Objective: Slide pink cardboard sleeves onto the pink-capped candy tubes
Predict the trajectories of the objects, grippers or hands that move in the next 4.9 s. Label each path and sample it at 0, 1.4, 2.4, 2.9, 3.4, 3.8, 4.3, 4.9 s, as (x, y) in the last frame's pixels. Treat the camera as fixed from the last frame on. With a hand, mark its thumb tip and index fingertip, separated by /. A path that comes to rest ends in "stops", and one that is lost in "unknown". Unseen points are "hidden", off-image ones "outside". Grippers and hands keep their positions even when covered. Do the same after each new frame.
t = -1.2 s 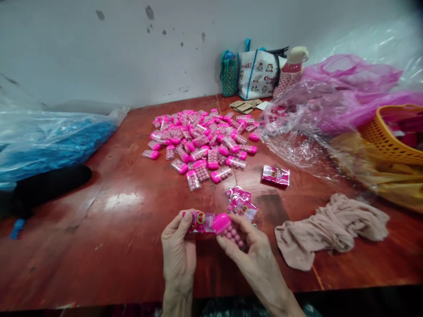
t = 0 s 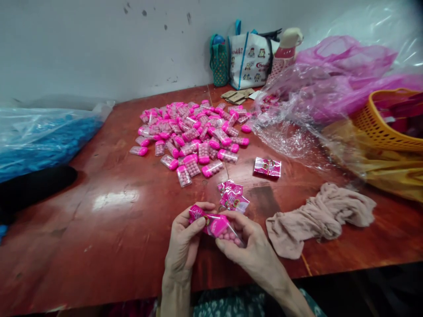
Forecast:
pink-capped candy tube: (225, 232) (228, 225) (229, 220) (222, 219) (217, 220) (213, 221) (219, 216) (222, 214)
pink printed sleeve: (202, 219) (212, 204) (211, 200) (208, 196) (202, 202) (202, 205) (205, 199) (209, 196)
left hand: (206, 218)/(209, 207) (215, 211)/(217, 211) (219, 211)/(220, 205) (210, 205)/(217, 204) (209, 206)/(219, 204) (205, 202)/(213, 204) (207, 204)/(221, 200) (216, 207)/(227, 204)
right hand: (221, 240)/(216, 217) (223, 227)/(222, 234) (221, 225)/(219, 224) (219, 228)/(218, 226) (220, 230)/(214, 234) (215, 234)/(212, 237) (222, 223)/(219, 234) (223, 220)/(221, 232)

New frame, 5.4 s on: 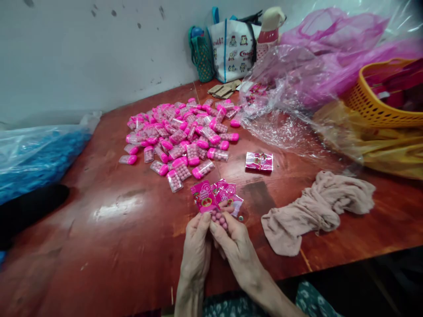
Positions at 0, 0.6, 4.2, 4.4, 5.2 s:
pink printed sleeve: (204, 196) (205, 205) hidden hidden hidden
beige cloth: (317, 210) (317, 210) (334, 210) (338, 215) (339, 213)
left hand: (212, 212)/(221, 207) (216, 223)/(230, 223) unknown
right hand: (214, 223)/(213, 232) (216, 223)/(220, 248) (291, 206)/(288, 213) (303, 209)/(293, 210) (295, 214)/(287, 204)

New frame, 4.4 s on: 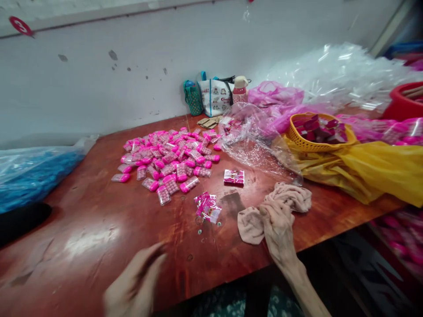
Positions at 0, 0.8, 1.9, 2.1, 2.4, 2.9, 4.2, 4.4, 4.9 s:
pink-capped candy tube: (189, 184) (189, 184) (179, 229) (180, 231) (176, 227) (171, 220) stops
left hand: (170, 251)/(164, 239) (242, 220)/(248, 221) (174, 229)/(190, 217) (186, 212)/(192, 208) (198, 210)/(200, 207) (203, 204)/(205, 203) (206, 204)/(205, 212) (204, 202)/(205, 204) (205, 203)/(199, 195)
right hand: (261, 209)/(257, 212) (258, 215)/(254, 209) (244, 212)/(244, 199) (210, 214)/(211, 214) (211, 213)/(211, 216) (219, 206)/(217, 210) (215, 208)/(214, 221) (212, 208)/(211, 205) (218, 206)/(213, 213)

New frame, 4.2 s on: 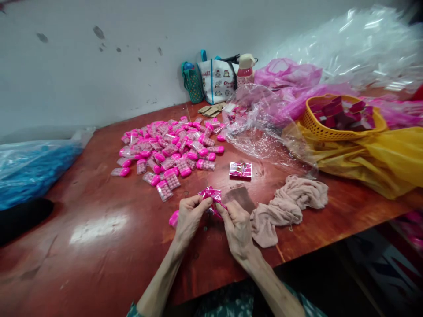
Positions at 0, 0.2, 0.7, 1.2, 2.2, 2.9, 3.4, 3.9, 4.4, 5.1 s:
pink-capped candy tube: (175, 218) (175, 218) (175, 218) (178, 223) (183, 232) (194, 227) (197, 225) (202, 220) (198, 222) (194, 217)
pink printed sleeve: (213, 199) (214, 197) (212, 195) (198, 224) (156, 232) (167, 220) (176, 207) (185, 202) (185, 205) (187, 207)
left hand: (212, 201)/(210, 209) (209, 199)/(210, 200) (210, 200)/(204, 191) (192, 219)/(193, 218) (146, 234)/(146, 228) (171, 221)/(172, 214) (177, 211)/(185, 207) (193, 211)/(200, 207) (197, 213)/(201, 209) (196, 218)/(199, 221)
right hand: (222, 205)/(221, 219) (218, 205)/(217, 202) (224, 204)/(220, 211) (211, 220)/(217, 235) (181, 240)/(189, 232) (192, 236)/(194, 227) (194, 232)/(191, 219) (199, 229)/(198, 216) (194, 231)/(192, 221) (197, 228)/(194, 237)

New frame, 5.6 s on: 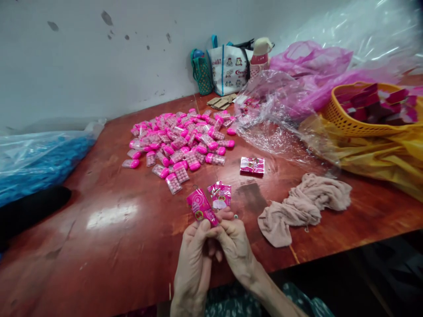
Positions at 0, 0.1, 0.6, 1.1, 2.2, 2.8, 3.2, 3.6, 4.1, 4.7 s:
pink-capped candy tube: (206, 213) (205, 215) (113, 279) hidden hidden hidden hidden hidden hidden hidden
pink printed sleeve: (202, 208) (201, 210) (106, 280) hidden hidden hidden hidden hidden hidden hidden
pink printed sleeve: hidden hidden hidden hidden (221, 189) (218, 194) (225, 193) (228, 191) (225, 192) (222, 201)
left hand: (210, 219)/(223, 219) (209, 221)/(221, 221) (134, 272)/(138, 262) (183, 255)/(180, 244) (215, 202)/(215, 197) (211, 197)/(211, 202) (212, 196)/(211, 197) (215, 194)/(207, 185) (222, 196)/(220, 191) (217, 197)/(215, 200)
right hand: (208, 226)/(205, 248) (208, 227)/(206, 249) (227, 226)/(227, 231) (269, 208)/(269, 218) (225, 197)/(225, 198) (219, 207)/(219, 212) (229, 198)/(228, 199) (235, 196)/(231, 198) (231, 202)/(228, 204) (227, 202)/(223, 206)

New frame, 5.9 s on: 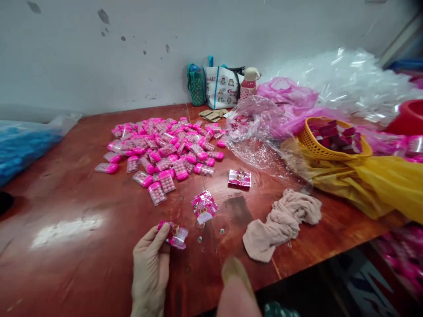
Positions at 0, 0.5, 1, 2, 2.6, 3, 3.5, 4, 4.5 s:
pink-capped candy tube: (167, 181) (167, 181) (167, 181) (185, 236) (190, 240) (190, 240) (193, 238) (194, 237) (198, 235)
pink printed sleeve: (174, 234) (168, 235) (155, 238) (158, 234) (164, 231) (165, 228) (171, 218) (174, 214) (180, 215)
left hand: (170, 225)/(165, 222) (161, 226)/(162, 225) (147, 231)/(146, 231) (150, 230)/(148, 229) (164, 226)/(160, 223) (168, 221)/(166, 217) (177, 221)/(184, 220) (180, 221)/(191, 219) (188, 223)/(196, 221)

